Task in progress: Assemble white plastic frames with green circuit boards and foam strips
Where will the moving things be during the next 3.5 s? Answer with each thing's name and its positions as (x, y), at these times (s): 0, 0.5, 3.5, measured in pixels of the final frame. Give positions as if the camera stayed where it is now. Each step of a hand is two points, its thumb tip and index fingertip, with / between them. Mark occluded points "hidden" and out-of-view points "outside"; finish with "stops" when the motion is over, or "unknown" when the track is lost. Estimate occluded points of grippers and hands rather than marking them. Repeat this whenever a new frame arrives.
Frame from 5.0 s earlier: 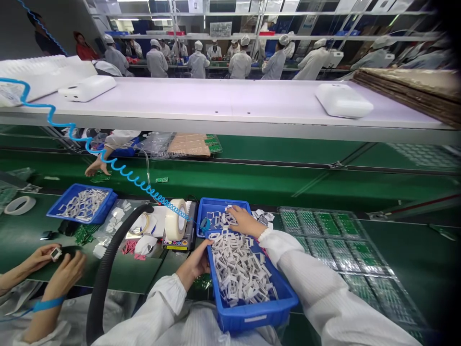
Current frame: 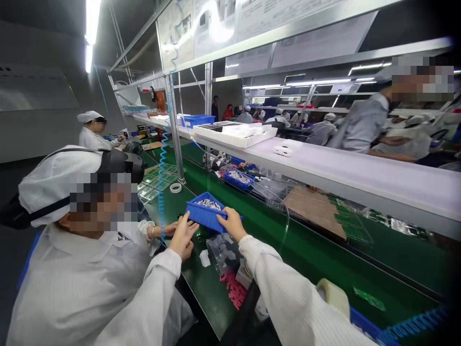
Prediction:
blue plastic bin: (210, 211) (205, 207) (217, 201)
left hand: (190, 216)/(194, 215) (189, 239)/(193, 240) unknown
right hand: (216, 215)/(218, 212) (217, 201)/(219, 199) (238, 195)/(239, 195)

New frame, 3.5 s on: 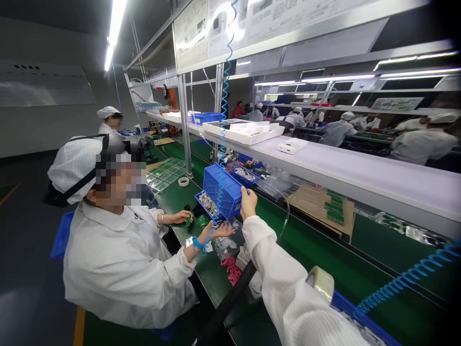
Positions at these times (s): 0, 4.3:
right hand: (242, 186)/(243, 186) outside

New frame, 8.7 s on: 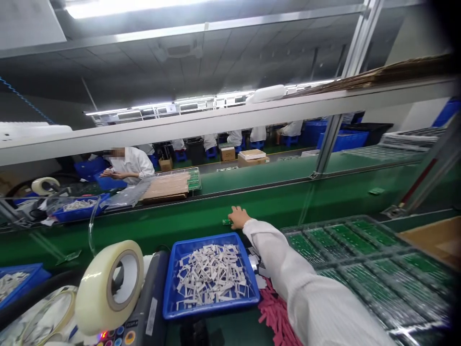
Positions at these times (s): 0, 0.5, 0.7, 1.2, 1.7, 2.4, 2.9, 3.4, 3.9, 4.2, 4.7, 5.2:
green circuit board: (228, 222) (242, 261) stops
white plastic frame: hidden hidden hidden hidden (214, 268) outside hidden hidden hidden hidden hidden hidden
right hand: (226, 216)/(227, 210) outside unknown

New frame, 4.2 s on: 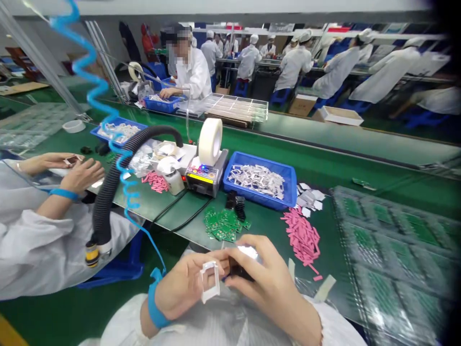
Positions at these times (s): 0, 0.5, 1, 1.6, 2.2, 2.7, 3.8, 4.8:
white plastic frame: (210, 281) (260, 276) (255, 280) (252, 276) (226, 237) (237, 253) (253, 281) (246, 267)
small dark LCD panel: (232, 266) (268, 255) (263, 254) (260, 253) (238, 228) (248, 241) (259, 251) (251, 244)
left hand: (209, 276)/(229, 274) (263, 280)/(272, 277) (255, 299)/(267, 273) (255, 293)/(266, 267) (221, 233)/(234, 232) (232, 248)/(243, 242) (252, 295)/(267, 274) (247, 279)/(257, 263)
right hand: (227, 278)/(229, 251) (263, 261)/(259, 245) (270, 243)/(269, 251) (267, 243)/(265, 248) (254, 252)/(253, 261) (241, 250)/(239, 234) (267, 241)/(267, 247) (256, 238)/(255, 246)

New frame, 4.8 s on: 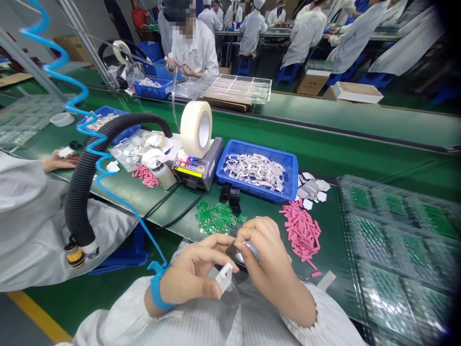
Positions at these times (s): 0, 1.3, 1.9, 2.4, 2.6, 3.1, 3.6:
white plastic frame: (224, 279) (221, 253) (221, 240) (217, 242) (218, 243) (220, 260) (233, 273)
small dark LCD panel: (233, 249) (222, 253) (222, 241) (218, 243) (218, 243) (220, 260) (233, 273)
small white square sheet: hidden hidden hidden (310, 204) (315, 203) (241, 248) (240, 246)
left hand: (222, 295)/(238, 272) (212, 250)/(233, 244) (215, 235)/(227, 228) (212, 239)/(221, 229) (212, 236)/(222, 229) (209, 249)/(230, 247) (227, 272)/(244, 261)
right hand: (241, 241)/(239, 250) (232, 257)/(227, 242) (220, 278)/(225, 227) (307, 200)/(312, 203) (310, 200)/(313, 202) (256, 252)/(246, 256) (243, 242)/(231, 235)

